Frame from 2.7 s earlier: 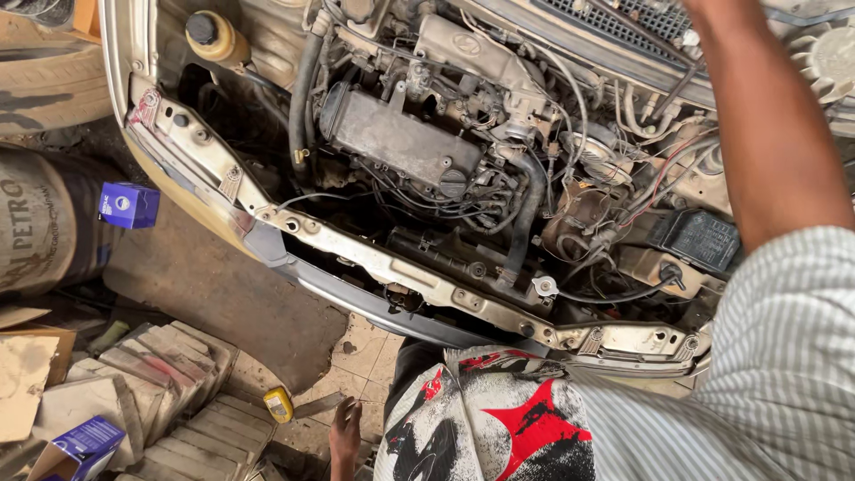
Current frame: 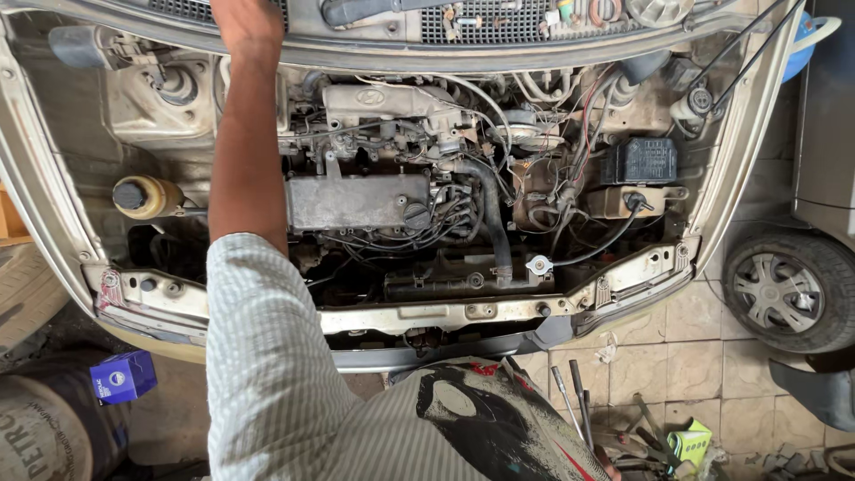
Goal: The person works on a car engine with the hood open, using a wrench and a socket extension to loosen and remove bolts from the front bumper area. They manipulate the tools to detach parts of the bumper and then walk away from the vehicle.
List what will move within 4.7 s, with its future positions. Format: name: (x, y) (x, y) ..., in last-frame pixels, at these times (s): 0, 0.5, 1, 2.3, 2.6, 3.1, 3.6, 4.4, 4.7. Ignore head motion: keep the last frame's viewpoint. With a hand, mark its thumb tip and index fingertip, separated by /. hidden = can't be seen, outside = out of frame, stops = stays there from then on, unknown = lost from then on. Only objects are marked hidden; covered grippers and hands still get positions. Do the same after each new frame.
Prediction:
bunch of T-handle socket wrenches: (577, 408) (570, 405) (563, 409) (549, 398) (557, 391) (591, 385) (677, 376) (739, 376) (787, 372)
long silver ring wrench: hidden hidden hidden (340, 227) (431, 326) (486, 350) (517, 329) (663, 300) (720, 291)
right hand: (579, 427)/(587, 415) (577, 435)/(586, 422) (565, 445)/(577, 434) (553, 430)/(558, 418) (561, 414)/(567, 415) (583, 406)/(588, 424) (657, 382)/(656, 399) (727, 387)/(719, 397) (773, 378)/(764, 387)

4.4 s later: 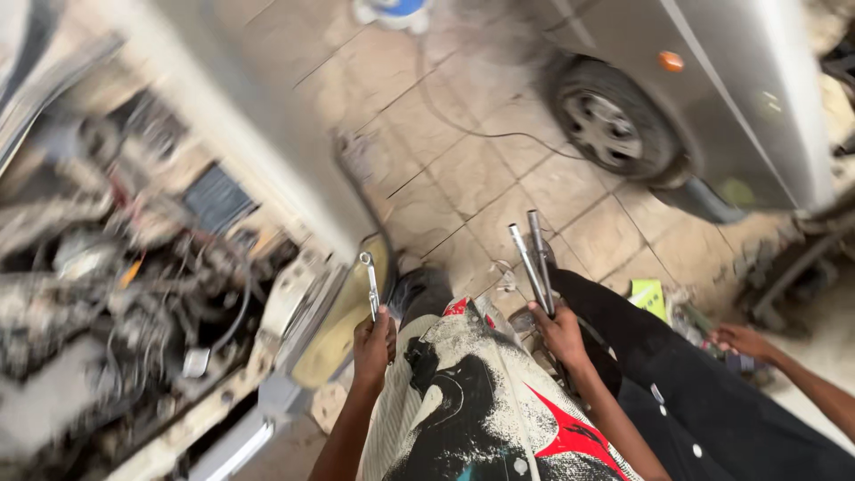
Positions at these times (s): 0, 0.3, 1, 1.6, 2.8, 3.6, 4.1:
bunch of T-handle socket wrenches: (541, 283) (583, 249) (737, 255) (802, 242) outside outside outside
long silver ring wrench: (373, 294) (426, 243) (620, 124) (755, 185) outside outside outside
left hand: (382, 308)/(384, 334) (433, 258)/(426, 283) (626, 138)/(593, 151) (760, 196)/(724, 206) outside/(827, 200) outside outside
right hand: (531, 304)/(535, 315) (570, 266)/(569, 278) (717, 259)/(706, 271) (795, 256)/(793, 263) outside outside outside

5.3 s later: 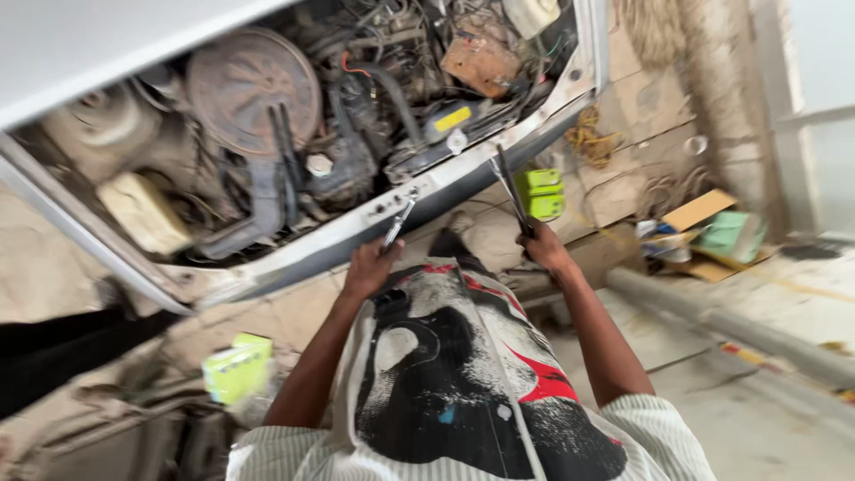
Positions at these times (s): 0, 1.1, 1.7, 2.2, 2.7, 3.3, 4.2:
bunch of T-handle socket wrenches: (516, 203) (541, 65) (524, 70) stops
long silver ring wrench: (397, 224) (450, 261) (481, 285) (482, 270) (486, 267) (492, 236) (489, 226)
left hand: (401, 243)/(390, 255) (466, 265)/(461, 274) (499, 288)/(501, 300) (500, 274)/(494, 283) (502, 270)/(496, 277) (503, 249)/(500, 250) (499, 240)/(497, 239)
right hand: (518, 237)/(521, 232) (563, 83)/(557, 71) (551, 82)/(550, 71) (561, 79)/(560, 69) (555, 84)/(555, 63) (558, 92)/(554, 64) (566, 95)/(554, 80)

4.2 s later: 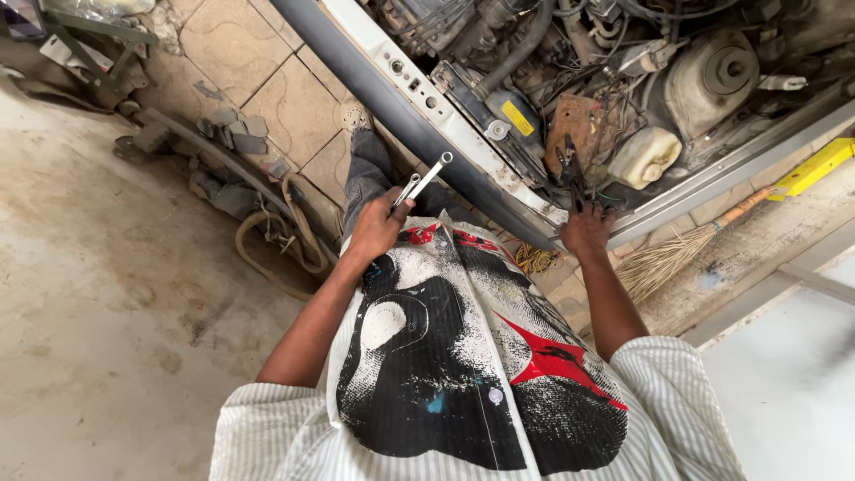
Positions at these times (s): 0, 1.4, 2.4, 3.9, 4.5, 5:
long silver ring wrench: (421, 186) (439, 168) (443, 45) outside stops
short silver ring wrench: (402, 196) (396, 155) (359, 100) (289, 140) (382, 93) (434, 62)
left hand: (410, 202)/(409, 201) (403, 158)/(414, 165) (367, 101)/(380, 94) (282, 124)/(309, 128) (378, 55)/(391, 55) (414, 31)/(425, 20)
right hand: (562, 223)/(572, 208) (514, 166)/(509, 158) (512, 90)/(503, 96) outside (394, 112)/(378, 127) (445, 101)/(443, 94)

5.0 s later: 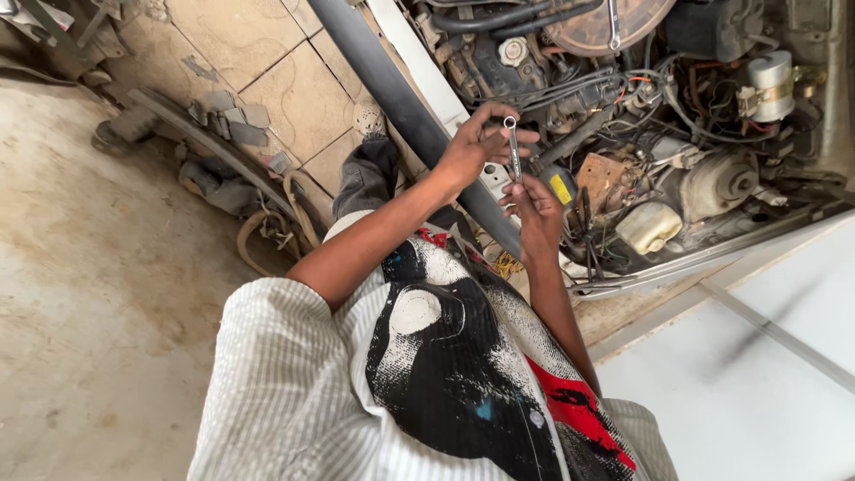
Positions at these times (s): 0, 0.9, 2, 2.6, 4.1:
short silver ring wrench: (514, 155) (504, 211) (437, 240) (400, 235) (360, 132)
left hand: (506, 131)/(517, 120) (508, 188)/(511, 181) (443, 202)/(446, 202) (410, 212)/(409, 204) (356, 105)/(367, 99)
right hand: (514, 188)/(510, 177) (499, 244)/(491, 230) (429, 274)/(433, 261) (401, 233)/(393, 229) (356, 151)/(349, 152)

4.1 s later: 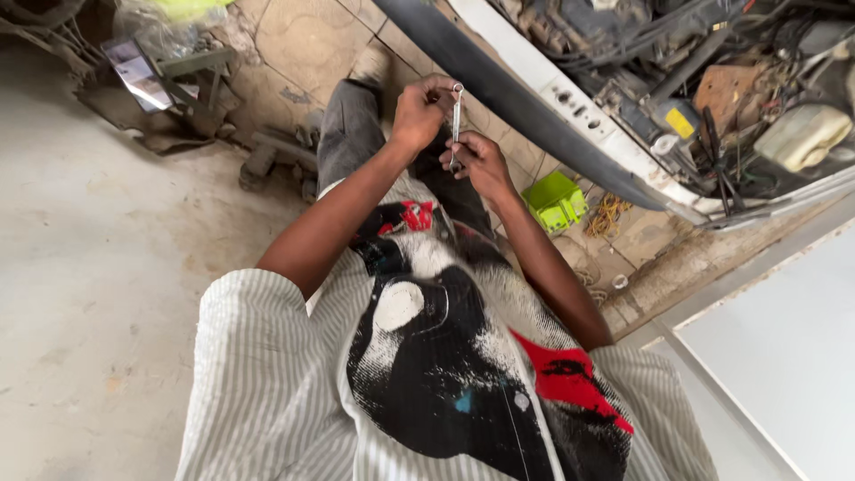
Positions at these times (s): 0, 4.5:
short silver ring wrench: (456, 126) (448, 0)
left hand: (448, 101)/(457, 92) outside
right hand: (456, 144)/(448, 147) outside

